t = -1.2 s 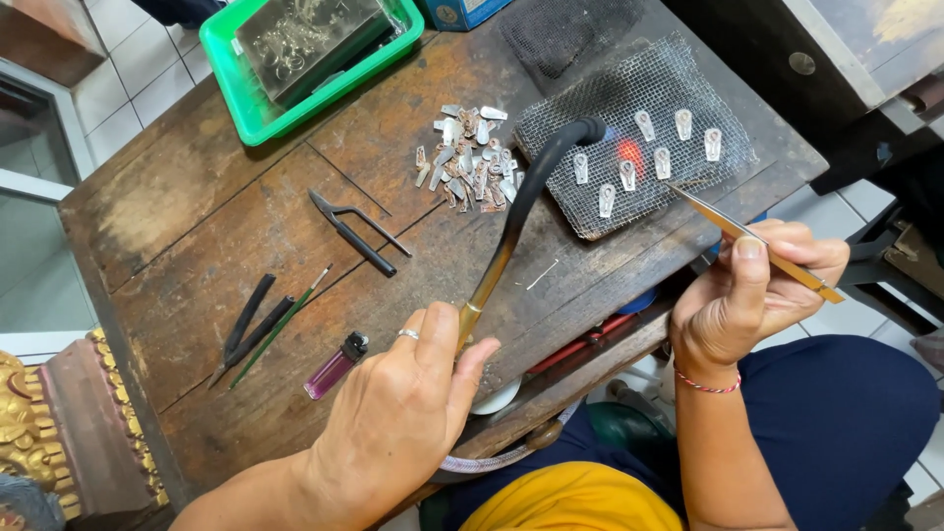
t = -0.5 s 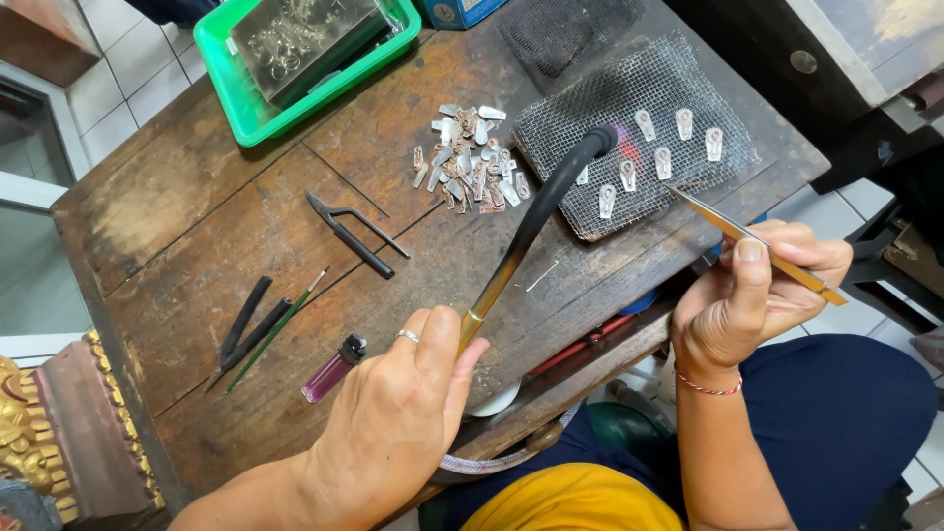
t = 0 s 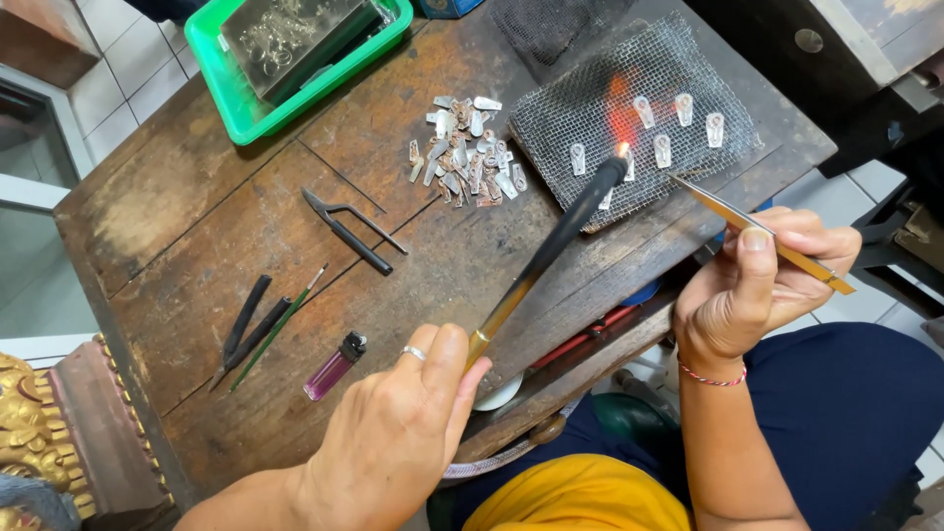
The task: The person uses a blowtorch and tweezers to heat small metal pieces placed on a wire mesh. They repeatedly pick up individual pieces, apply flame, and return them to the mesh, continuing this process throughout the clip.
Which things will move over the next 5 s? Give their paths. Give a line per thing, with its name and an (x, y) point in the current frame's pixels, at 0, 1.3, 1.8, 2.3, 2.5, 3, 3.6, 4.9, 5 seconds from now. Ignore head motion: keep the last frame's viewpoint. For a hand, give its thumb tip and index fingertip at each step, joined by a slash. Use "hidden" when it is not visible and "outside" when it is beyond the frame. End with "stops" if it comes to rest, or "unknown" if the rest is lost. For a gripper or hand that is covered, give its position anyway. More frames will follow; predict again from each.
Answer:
blowtorch with curved black and brass neck: (531, 274) (535, 281) (522, 262) (525, 268) (532, 271) (527, 270) (517, 262) (517, 266) (487, 253)
metal tweezers: (767, 237) (768, 235) (770, 235) (770, 235) (771, 235) (768, 236) (766, 238) (747, 234) (750, 234)
left hand: (488, 370)/(453, 365) (495, 376)/(463, 369) (491, 368)/(454, 360) (492, 371)/(457, 361) (496, 374)/(462, 365) (493, 374)/(456, 365) (488, 367)/(449, 355) (489, 370)/(449, 363) (479, 359)/(441, 345)
right hand: (759, 230)/(781, 246) (763, 229)/(788, 247) (762, 231)/(783, 246) (764, 227)/(786, 243) (763, 226)/(785, 242) (761, 228)/(787, 246) (758, 229)/(783, 245) (733, 226)/(764, 239) (740, 229)/(766, 241)

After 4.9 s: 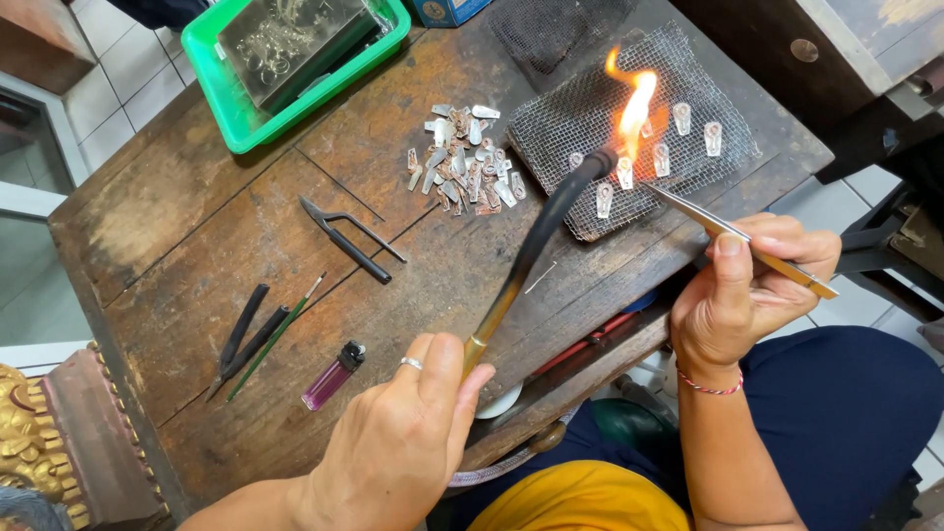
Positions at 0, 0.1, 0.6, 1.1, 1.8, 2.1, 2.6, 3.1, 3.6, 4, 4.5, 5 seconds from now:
blowtorch with curved black and brass neck: (516, 274) (487, 262) (539, 286) (520, 266) (484, 246) (493, 257) (497, 274) (427, 231) (461, 238) (469, 232) (463, 232) (474, 242)
metal tweezers: (746, 242) (750, 242) (758, 243) (757, 242) (759, 245) (754, 249) (758, 252) (756, 241) (729, 280) (740, 259) (723, 204) (663, 174)
thin silver solder strip: hidden hidden hidden hidden (664, 178) (662, 178) (665, 184) (656, 183) (661, 187) (628, 194) stops
small silver metal piece: (625, 174) (625, 174) (625, 174) (625, 174) (625, 174) (625, 174) (625, 174) (625, 174) (625, 174) (625, 174) (625, 174) (560, 148)
left hand: (489, 379)/(449, 372) (480, 368)/(440, 355) (501, 385)/(468, 374) (494, 368)/(462, 361) (474, 358)/(435, 356) (479, 367)/(438, 366) (483, 379)/(447, 367) (443, 326)/(410, 316) (451, 346)/(414, 341) (448, 346)/(413, 341) stops
right hand: (732, 234)/(763, 247) (739, 237)/(765, 249) (750, 236)/(776, 250) (749, 234)/(774, 249) (752, 237)/(778, 255) (746, 241)/(772, 255) (749, 243)/(782, 260) (747, 237)/(770, 251) (720, 278)/(723, 285) (702, 247)/(725, 259) (693, 188)/(723, 198) (627, 161)/(671, 163)

